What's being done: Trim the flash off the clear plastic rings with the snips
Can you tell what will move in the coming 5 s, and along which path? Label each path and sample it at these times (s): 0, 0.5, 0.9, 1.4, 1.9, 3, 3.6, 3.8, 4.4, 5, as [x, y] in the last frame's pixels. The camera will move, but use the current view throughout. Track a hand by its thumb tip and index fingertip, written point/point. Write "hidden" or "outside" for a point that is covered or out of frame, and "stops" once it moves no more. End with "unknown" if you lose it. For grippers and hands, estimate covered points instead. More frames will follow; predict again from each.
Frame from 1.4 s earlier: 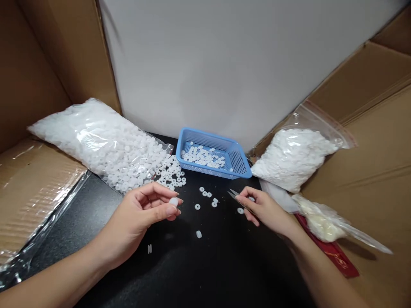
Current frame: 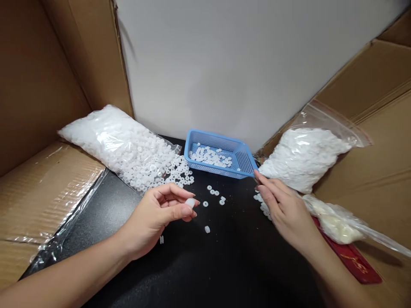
metal thread snips: [258, 181] [199, 195] [196, 199] [193, 202] [193, 202] hidden [214, 235] [213, 213] [182, 197] [197, 192]
stack of clear plastic rings: [190, 203] [184, 196] [182, 196] [183, 200] [184, 202] hidden hidden hidden hidden hidden
left hand: [199, 206]/[192, 199] [190, 196]/[183, 192] [191, 202]/[180, 192] [191, 204]/[181, 195] [192, 208]/[182, 199] [202, 170]/[203, 168] [177, 191]/[177, 197] [167, 242]/[168, 237] [167, 199]/[163, 199] [174, 207]/[172, 200]
right hand: [260, 187]/[250, 175] [212, 207]/[196, 181] [208, 208]/[193, 188] [205, 208]/[191, 188] [203, 209]/[189, 189] [225, 203]/[219, 201] [208, 235]/[208, 235] [212, 216]/[204, 211] [179, 200]/[174, 199] [178, 198]/[181, 194]

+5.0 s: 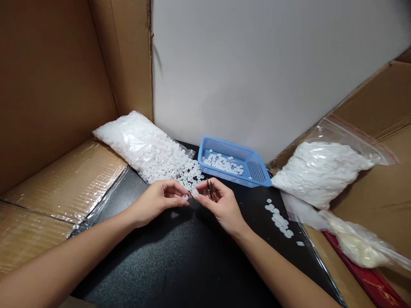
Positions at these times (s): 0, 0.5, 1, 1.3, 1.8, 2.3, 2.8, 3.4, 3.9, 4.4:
metal thread snips: [211, 191] [209, 200] [212, 202] [215, 207] [215, 211] stops
stack of clear plastic rings: [190, 195] [191, 206] [193, 206] [193, 210] [194, 213] stops
left hand: [190, 202]/[188, 196] [194, 214]/[195, 192] [196, 202]/[199, 188] [199, 206]/[202, 190] [199, 212]/[202, 191] [198, 207]/[206, 188] [197, 205]/[204, 191] [198, 211]/[204, 194] [198, 211]/[206, 193] [200, 221]/[205, 194]
right hand: [194, 194]/[196, 192] [191, 204]/[194, 203] [188, 212]/[193, 204] [187, 218]/[193, 206] [189, 224]/[193, 209] [191, 224]/[193, 212] [191, 226]/[195, 211] [191, 225]/[195, 212] [192, 226]/[195, 213] [190, 223]/[194, 210]

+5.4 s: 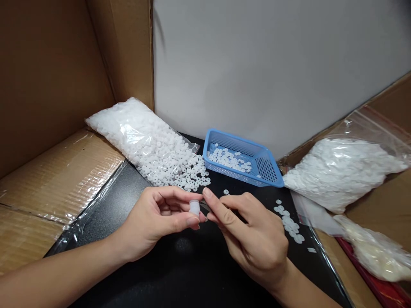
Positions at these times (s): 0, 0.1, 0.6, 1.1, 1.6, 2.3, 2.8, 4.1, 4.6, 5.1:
metal thread snips: [206, 210] [206, 210] [204, 212] [204, 214] [204, 214] [212, 206] [226, 207] [230, 226] [214, 220] [209, 219]
stack of clear plastic rings: [195, 208] [194, 208] [195, 208] [195, 209] [196, 209] [196, 211] [197, 211] [200, 220] [193, 207] [195, 210]
left hand: [203, 218]/[202, 201] [203, 218]/[202, 201] [204, 219]/[201, 204] [206, 219]/[203, 205] [205, 221]/[202, 207] [206, 225]/[205, 204] [204, 224]/[209, 205] [205, 236]/[211, 212] [200, 221]/[202, 196] [201, 224]/[205, 197]
right hand: [215, 209]/[202, 187] [215, 210]/[202, 189] [214, 212]/[199, 195] [214, 213]/[199, 193] [216, 214]/[199, 192] [218, 211]/[204, 187] [222, 210]/[213, 193] [201, 225]/[208, 203] [222, 226]/[204, 208] [217, 226]/[201, 211]

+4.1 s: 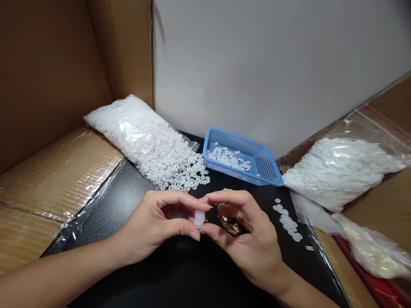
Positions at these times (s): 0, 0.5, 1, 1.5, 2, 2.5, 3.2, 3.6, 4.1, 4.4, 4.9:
metal thread snips: [230, 224] [214, 218] [209, 218] [208, 219] [207, 219] [207, 219] [208, 217] [250, 228] [215, 215] [203, 210] [190, 205]
stack of clear plastic rings: [200, 218] [193, 206] [195, 208] [196, 209] [196, 209] [195, 209] [195, 210] [192, 199] hidden hidden hidden
left hand: [204, 234]/[211, 211] [200, 220]/[202, 194] [200, 222]/[205, 196] [201, 223]/[206, 197] [201, 221]/[208, 197] [200, 223]/[205, 199] [202, 222]/[207, 197] [198, 208]/[201, 192] [184, 186]/[187, 174] [162, 202]/[164, 200] [159, 204]/[161, 208]
right hand: [200, 224]/[207, 202] [222, 225]/[204, 206] [217, 225]/[200, 209] [212, 228]/[199, 211] [213, 228]/[197, 211] [212, 228]/[197, 211] [219, 223]/[201, 210] [212, 215]/[208, 218] [215, 172]/[200, 166] [229, 146]/[230, 144] [184, 203]/[180, 203]

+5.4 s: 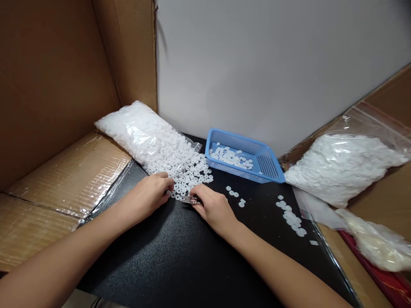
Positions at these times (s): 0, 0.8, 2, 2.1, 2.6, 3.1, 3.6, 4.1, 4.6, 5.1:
metal thread snips: [191, 200] [213, 189] [216, 205] [217, 204] [222, 199] [223, 199] [220, 201] [220, 201] [220, 199] [218, 197]
stack of clear plastic rings: hidden [198, 192] [197, 201] [197, 201] [199, 204] [200, 206] [201, 208] [201, 207] [201, 204] [198, 198]
left hand: [164, 194]/[170, 197] [204, 197]/[196, 184] [203, 193]/[200, 186] [204, 194]/[200, 186] [205, 195]/[208, 182] [208, 203]/[209, 184] [208, 207]/[206, 190] [207, 203]/[213, 186] [207, 201]/[211, 186] [206, 198]/[202, 200]
right hand: [194, 201]/[190, 201] [200, 191]/[202, 188] [191, 212]/[194, 195] [191, 214]/[194, 196] [194, 216]/[196, 197] [195, 220]/[197, 199] [194, 222]/[198, 201] [195, 221]/[199, 201] [195, 217]/[198, 198] [192, 212]/[196, 195]

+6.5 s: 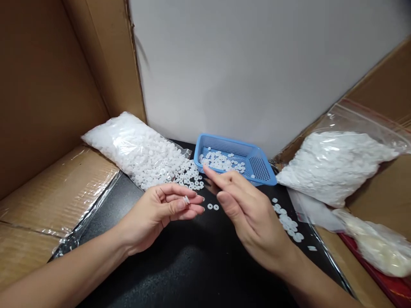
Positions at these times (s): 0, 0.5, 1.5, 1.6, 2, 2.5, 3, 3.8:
metal thread snips: [213, 187] [199, 203] [193, 214] [193, 214] [194, 214] [194, 216] [194, 217] [211, 208]
clear plastic ring: [186, 200] [184, 206] [185, 211] [185, 211] [185, 210] [185, 212] [186, 215] [190, 213]
left hand: [197, 199]/[195, 194] [193, 209]/[188, 202] [194, 216]/[190, 210] [193, 216]/[189, 210] [194, 214]/[190, 207] [195, 217]/[191, 209] [196, 220]/[194, 215] [196, 217]/[198, 208]
right hand: [217, 194]/[202, 168] [208, 207]/[193, 186] [210, 218]/[188, 204] [211, 218]/[190, 204] [208, 215]/[187, 200] [211, 217]/[189, 203] [213, 220]/[192, 208] [187, 214]/[199, 209]

